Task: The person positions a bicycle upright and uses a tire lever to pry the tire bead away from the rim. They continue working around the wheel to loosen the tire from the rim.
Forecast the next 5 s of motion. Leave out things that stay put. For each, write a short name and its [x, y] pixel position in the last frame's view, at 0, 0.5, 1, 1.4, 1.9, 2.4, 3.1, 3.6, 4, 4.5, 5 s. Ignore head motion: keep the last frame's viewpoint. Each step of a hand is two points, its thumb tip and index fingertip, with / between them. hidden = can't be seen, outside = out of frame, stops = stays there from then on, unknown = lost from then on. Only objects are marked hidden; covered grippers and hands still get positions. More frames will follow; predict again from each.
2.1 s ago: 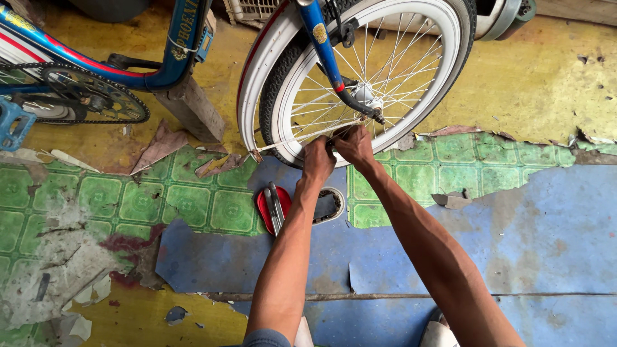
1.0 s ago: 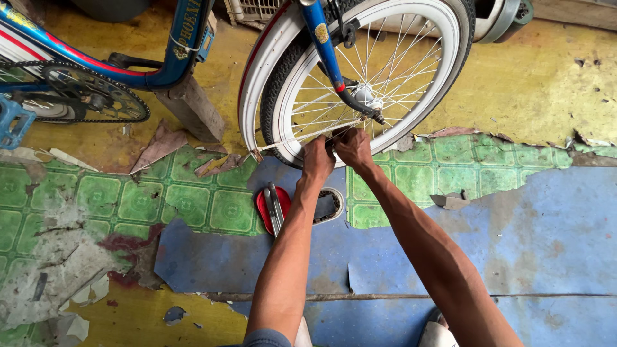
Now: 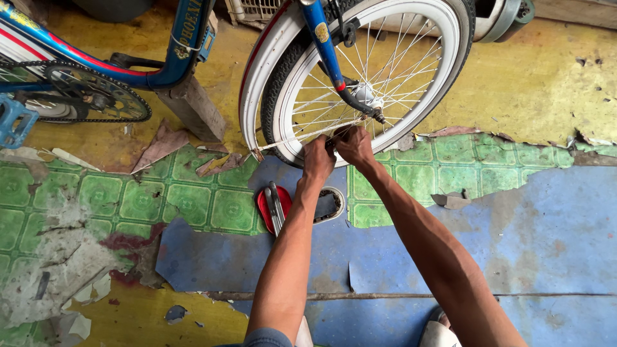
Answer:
left hand: [327, 149]/[330, 133] [330, 147]/[332, 132] [335, 143]/[336, 126] [331, 142]/[334, 129] [337, 142]/[336, 134] [341, 143]/[338, 133] [335, 147]/[333, 140] [333, 140]/[333, 140] [338, 141]/[335, 138] [339, 146]/[333, 140] [330, 150]/[328, 141]
right hand: [328, 132]/[331, 137] [329, 131]/[333, 133] [327, 131]/[331, 131] [326, 131]/[329, 134] [327, 129]/[331, 135] [328, 129]/[325, 128] [323, 131]/[324, 133] [324, 130]/[337, 119] [326, 132]/[332, 129] [329, 132]/[323, 124] [334, 126]/[332, 126]

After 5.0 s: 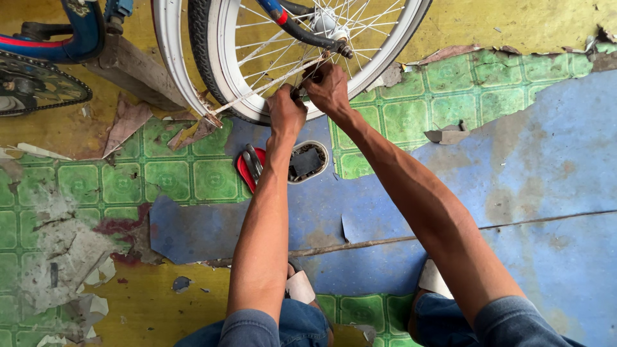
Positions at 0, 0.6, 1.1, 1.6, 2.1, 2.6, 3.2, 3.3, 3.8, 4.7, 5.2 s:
left hand: [303, 96]/[299, 86] [300, 88]/[302, 87] [301, 94]/[300, 89] [300, 88]/[299, 86] [299, 94]/[296, 80] [306, 100]/[301, 82] [304, 89]/[305, 76] [304, 90]/[306, 76] [306, 96]/[303, 81] stops
right hand: [297, 67]/[296, 67] [296, 70]/[298, 70] [298, 76]/[306, 75] [308, 86]/[308, 84] [307, 87]/[304, 87] [297, 87]/[315, 78] [293, 86]/[294, 82] [294, 81]/[298, 76] [297, 79]/[305, 84] [301, 79]/[313, 88] [303, 78]/[314, 88]

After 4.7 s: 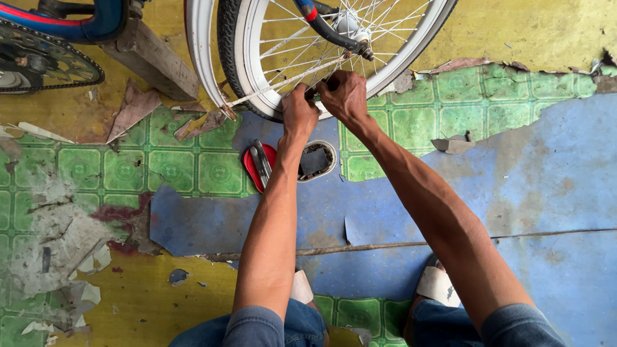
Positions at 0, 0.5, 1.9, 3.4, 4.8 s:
left hand: [322, 96]/[316, 80] [320, 95]/[317, 80] [323, 85]/[322, 73] [321, 95]/[318, 83] [320, 78]/[316, 84]
right hand: [317, 79]/[328, 88] [319, 78]/[329, 88] [311, 76]/[307, 69] [313, 78]/[311, 72] [315, 87]/[322, 93]

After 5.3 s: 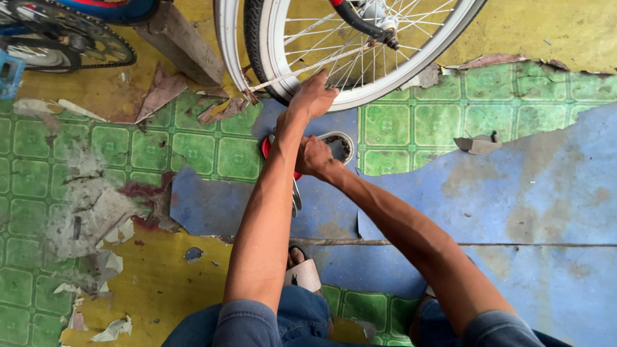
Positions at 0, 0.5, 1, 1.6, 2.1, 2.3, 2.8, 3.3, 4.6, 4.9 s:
flat metal tire lever: [297, 193] [297, 193] [290, 178] [296, 167] [391, 129] [396, 136] [392, 144] [407, 162] stops
flat metal tire lever: [294, 200] [294, 200] [288, 183] [294, 174] [388, 139] [394, 146] [394, 155] [408, 205] stops
left hand: [347, 83]/[330, 57] [348, 91]/[330, 62] [332, 106]/[323, 83] [326, 109]/[320, 92] [354, 98]/[348, 79] [355, 102]/[347, 83] [351, 104]/[351, 107] [325, 88]/[358, 95] outside outside
right hand: [279, 160]/[291, 147] [287, 150]/[288, 142] [283, 193]/[290, 164] [292, 171]/[302, 162] [393, 133]/[408, 138] [397, 141]/[404, 139] [395, 136]/[400, 138] [322, 126]/[315, 100] outside outside

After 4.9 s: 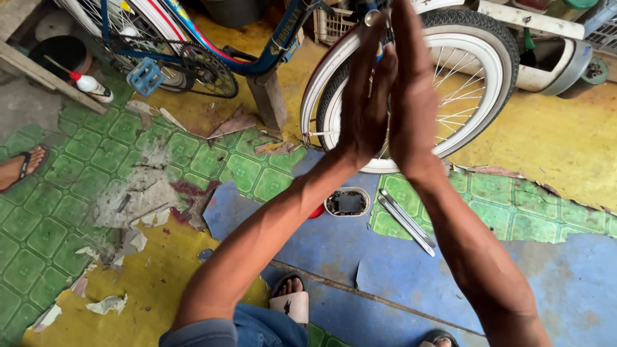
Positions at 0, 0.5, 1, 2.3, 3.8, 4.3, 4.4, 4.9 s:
bicycle front wheel with white rim: [419, 93] [419, 93] [419, 93] [419, 93] [419, 93] [411, 102] stops
flat metal tire lever: [409, 219] [409, 219] hidden [398, 212] [397, 210] [421, 194] [420, 196] [405, 183]
left hand: [388, 65]/[382, 29] [194, 93]/[262, 78] [210, 134]/[265, 125] [401, 148]/[404, 146] [377, 156]/[367, 146] [403, 165]/[397, 156] [399, 172]/[401, 160] [393, 166]/[390, 166]
right hand: [432, 85]/[410, 23] [360, 124]/[347, 106] [346, 135]/[320, 138] [403, 224]/[408, 216] [402, 220]/[402, 211] [419, 198]/[423, 197] [416, 197]/[421, 197] [407, 190]/[412, 186]

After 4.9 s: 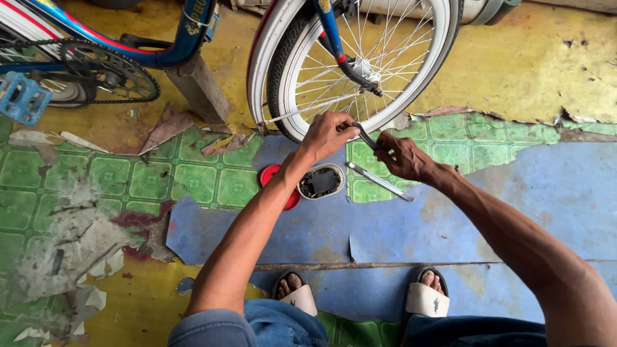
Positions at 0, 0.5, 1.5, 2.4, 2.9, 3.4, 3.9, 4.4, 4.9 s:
bicycle front wheel with white rim: [364, 61] [363, 64] [368, 56] [353, 66] [351, 64] [345, 66] [358, 54] [344, 61] [342, 64]
flat metal tire lever: [373, 147] [395, 142] [385, 136] [396, 169] [404, 172] stops
flat metal tire lever: [379, 181] [379, 181] [379, 181] [379, 181] [378, 182] [407, 143] [448, 92] [425, 111] [422, 112]
left hand: [357, 132]/[353, 132] [379, 123]/[376, 125] [355, 104]/[360, 109] [342, 147]/[340, 136] [339, 161]/[339, 141] [344, 152]/[346, 136] [405, 109]/[407, 90] [370, 145]/[374, 115] [352, 154]/[355, 129]
right hand: [375, 152]/[379, 147] [391, 152]/[395, 144] [383, 133]/[386, 146] [392, 169]/[388, 162] [376, 186]/[377, 180] [401, 151]/[402, 148] [436, 104]/[441, 105] [418, 121]/[423, 124] [416, 122]/[421, 125]

